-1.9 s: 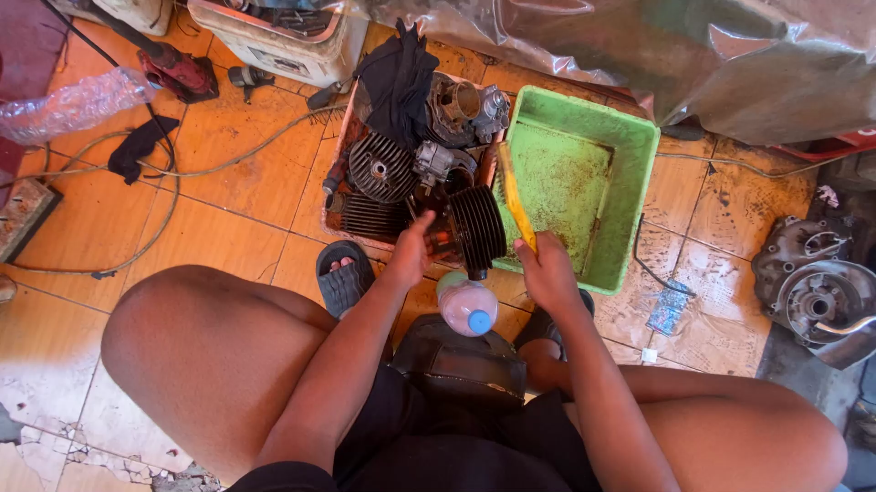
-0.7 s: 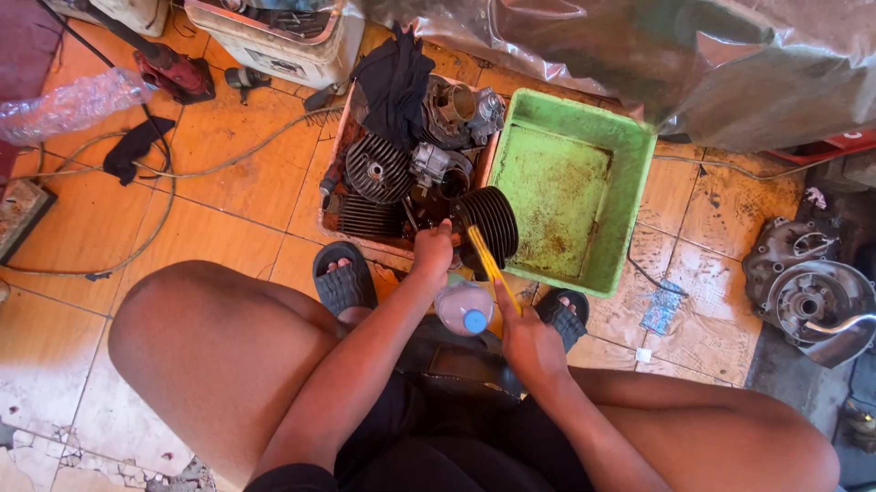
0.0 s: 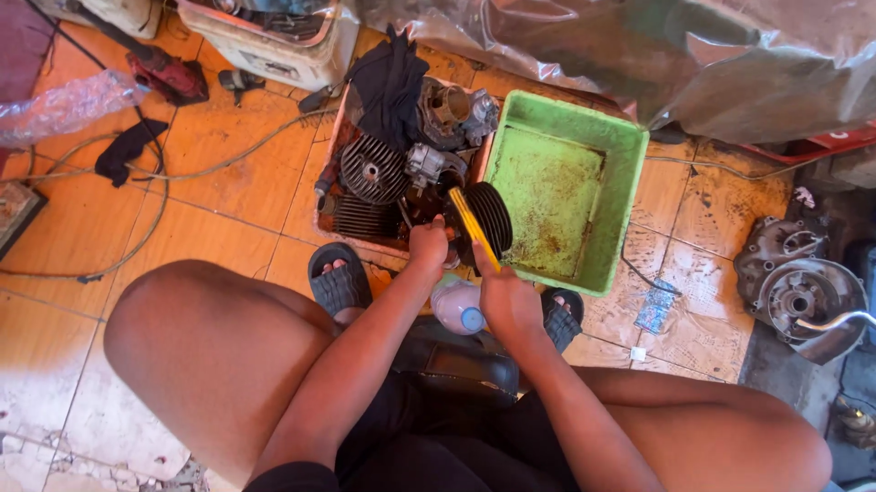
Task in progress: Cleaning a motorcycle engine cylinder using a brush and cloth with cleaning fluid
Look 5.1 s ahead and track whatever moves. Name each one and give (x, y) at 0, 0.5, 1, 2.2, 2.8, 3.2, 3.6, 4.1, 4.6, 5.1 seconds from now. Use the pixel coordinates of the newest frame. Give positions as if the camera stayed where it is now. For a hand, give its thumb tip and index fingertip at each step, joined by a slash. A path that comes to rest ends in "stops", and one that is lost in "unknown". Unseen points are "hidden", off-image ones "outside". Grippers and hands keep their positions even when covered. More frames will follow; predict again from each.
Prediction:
black finned engine cylinder: (480, 223) (481, 226) (480, 230) (459, 218) (475, 226) (473, 229) (468, 223) (466, 225) (475, 232) (475, 228)
yellow-handled wire brush: (474, 228) (483, 230) (487, 279) (472, 201) (501, 205) (487, 174) (504, 254) (488, 181) (504, 223) (551, 204)
left hand: (436, 218)/(446, 234) (444, 215)/(456, 235) (440, 216)/(454, 234) (428, 215)/(441, 232) (448, 213)/(429, 221) (446, 212)/(429, 219) (436, 212)/(419, 221) (440, 208)/(424, 216) (442, 212)/(427, 218) (448, 202)/(429, 217)
right hand: (490, 280)/(477, 242) (496, 281)/(487, 247) (500, 336)/(491, 297) (478, 239)/(470, 215) (509, 249)/(500, 221) (490, 194)/(491, 194) (515, 315)/(509, 275) (495, 213)/(487, 197) (511, 265)/(503, 247) (547, 244)/(547, 256)

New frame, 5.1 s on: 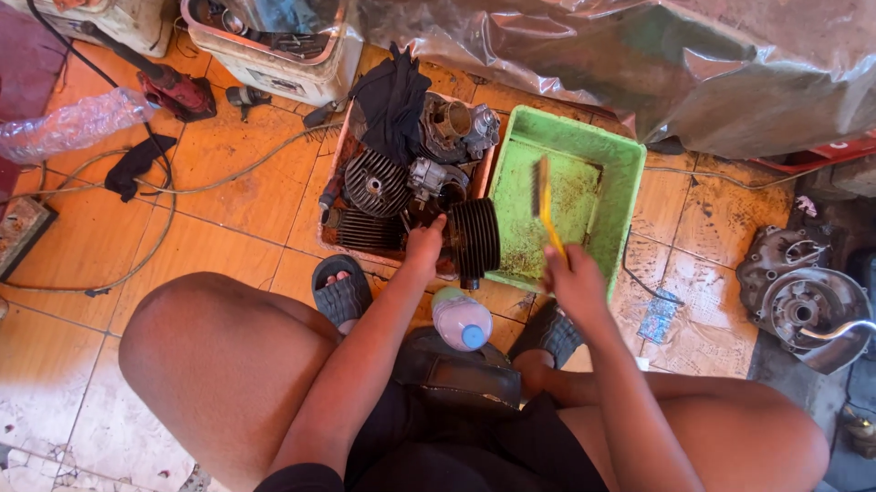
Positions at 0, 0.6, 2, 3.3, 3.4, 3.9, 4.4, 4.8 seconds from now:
black finned engine cylinder: (474, 238) (497, 223) (495, 247) (499, 240) (498, 244) (496, 243) (494, 246) (488, 248)
yellow-handled wire brush: (547, 215) (553, 199) (542, 217) (496, 251) (495, 259) (505, 229) (528, 226) (521, 226)
left hand: (447, 214)/(429, 228) (475, 210)/(479, 212) (465, 229)/(466, 249) (475, 219)/(472, 235) (469, 222)/(466, 246) (468, 221)/(459, 243) (467, 225)/(468, 243) (464, 225)/(463, 249)
right hand: (544, 254)/(544, 266) (551, 216)/(540, 233) (534, 256)/(538, 258) (489, 308)/(495, 270) (494, 317)/(496, 277) (506, 288)/(506, 246) (527, 267)/(526, 241) (520, 265)/(521, 241)

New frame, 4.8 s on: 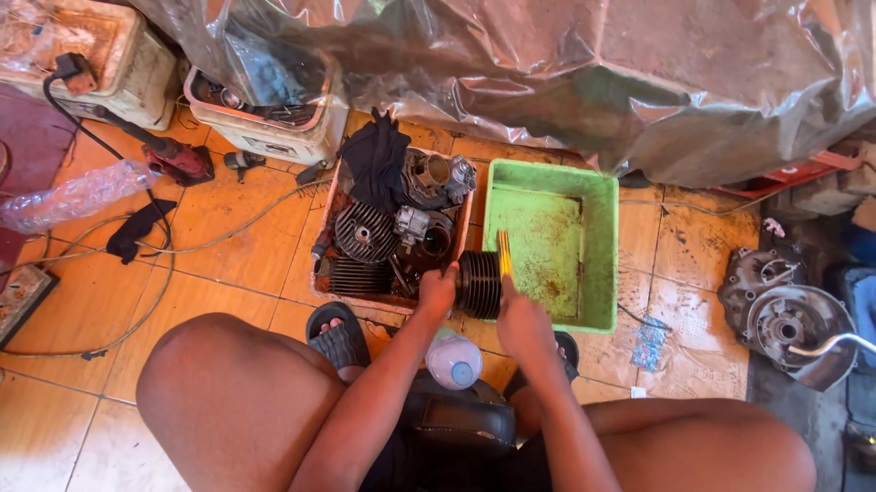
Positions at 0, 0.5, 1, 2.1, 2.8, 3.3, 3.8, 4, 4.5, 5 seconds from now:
black finned engine cylinder: (478, 284) (483, 287) (488, 293) (498, 271) stops
yellow-handled wire brush: (505, 261) (511, 241) (522, 252) (504, 318) (512, 271) (534, 252) (502, 278) (499, 257) (502, 263) (503, 251)
left hand: (453, 264)/(454, 287) (454, 268)/(456, 287) (460, 273)/(462, 288) (484, 261)/(473, 280) (479, 253)/(478, 273) stops
right hand: (507, 298)/(506, 275) (511, 270)/(509, 253) (522, 269)/(519, 275) (497, 371)/(506, 339) (503, 317)/(511, 283) (530, 289)/(534, 269) (503, 322)/(501, 295) (499, 291)/(499, 269) (505, 303)/(502, 281) (508, 279)/(502, 263)

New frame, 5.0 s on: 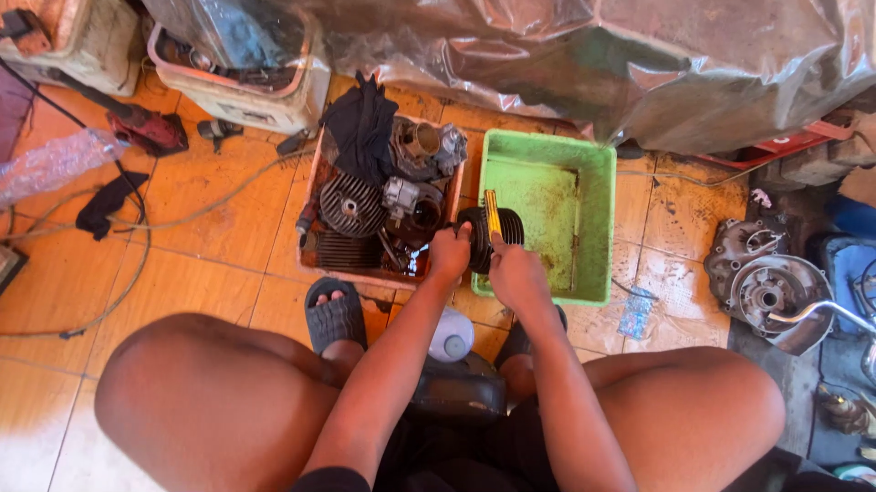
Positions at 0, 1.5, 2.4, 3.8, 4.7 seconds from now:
yellow-handled wire brush: (494, 223) (502, 238) (503, 265) (494, 268) (507, 271)
right hand: (499, 251)/(493, 235) (502, 278)/(500, 249) (506, 310)/(501, 284) (504, 310)/(498, 286) (507, 318)/(504, 292)

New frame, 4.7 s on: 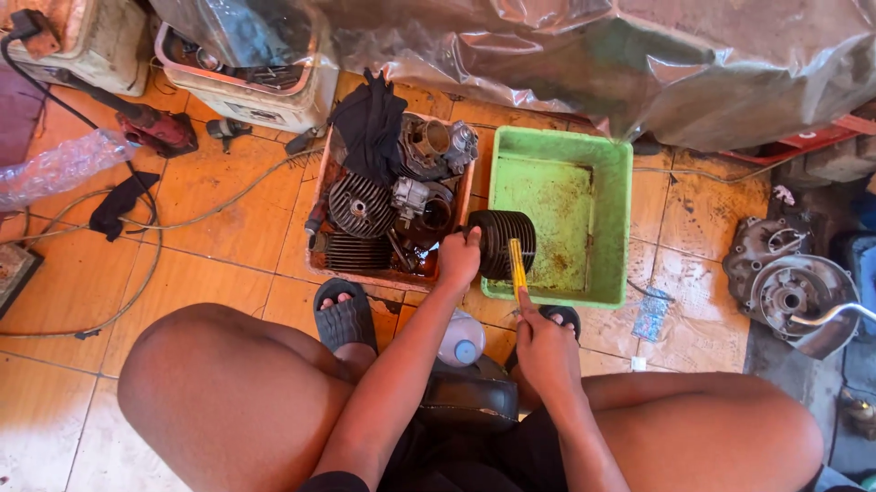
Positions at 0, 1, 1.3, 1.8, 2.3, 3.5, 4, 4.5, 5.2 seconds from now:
black finned engine cylinder: (502, 245) (499, 245) (489, 243) (493, 251) (471, 235) (469, 240) (477, 243) (481, 240) (479, 235)
yellow-handled wire brush: (519, 273) (546, 203) (556, 233) (525, 231) (507, 248) (531, 212) (527, 214) (495, 283) (489, 257)
left hand: (476, 231)/(478, 248) (472, 228)/(474, 249) (458, 223)/(460, 245) (460, 229)/(465, 248) (434, 220)/(445, 234) (438, 227)/(442, 229) (445, 228)/(437, 228) (452, 231)/(460, 244) (449, 219)/(456, 235)
right hand: (519, 322)/(515, 295) (532, 232)/(548, 211) (540, 254)/(540, 263) (500, 257)/(489, 264) (507, 245)/(487, 247) (520, 220)/(509, 228) (518, 249)/(515, 232) (498, 332)/(497, 303) (487, 302)/(489, 276)

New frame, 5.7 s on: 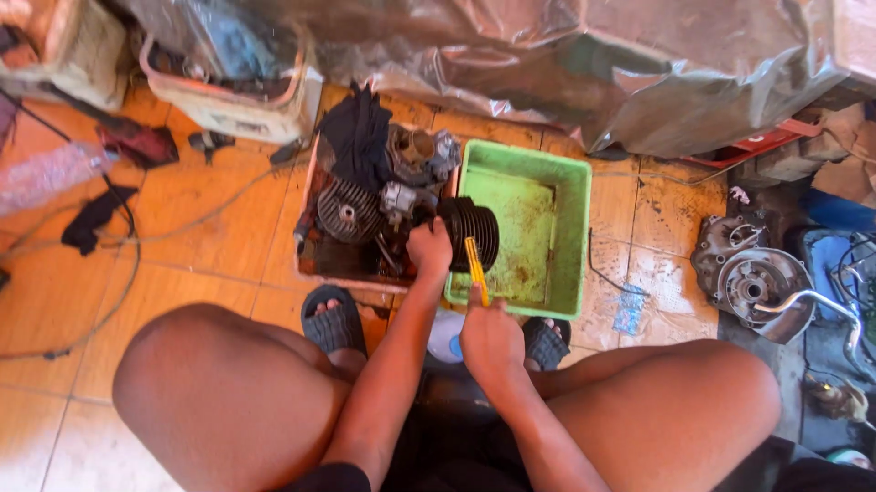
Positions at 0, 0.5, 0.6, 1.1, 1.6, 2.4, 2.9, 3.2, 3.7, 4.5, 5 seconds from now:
black finned engine cylinder: (468, 234) (462, 225) (462, 225) (464, 225) (466, 228) (464, 238) (461, 239) (456, 246) stops
yellow-handled wire brush: (476, 271) (465, 209) (465, 208) (467, 216) (473, 270) (452, 198) (518, 246) (486, 277) (477, 217) (489, 227) (496, 207)
left hand: (437, 220)/(439, 236) (431, 219)/(437, 235) (429, 217)/(437, 232) (430, 218)/(439, 236) (430, 216)/(438, 232) (427, 222)/(439, 237) (426, 227)/(435, 245) (421, 241)/(430, 250) (423, 242)/(433, 252) (421, 242)/(429, 252) (428, 240)/(438, 260)
right hand: (479, 319)/(479, 287) (468, 241)/(468, 229) (469, 234)/(468, 227) (473, 254)/(470, 232) (481, 315)/(475, 288) (459, 202)/(459, 214) (518, 282)/(504, 265) (491, 319)/(487, 293) (479, 238)/(485, 250) (503, 243)/(501, 247) (481, 207)/(488, 212)

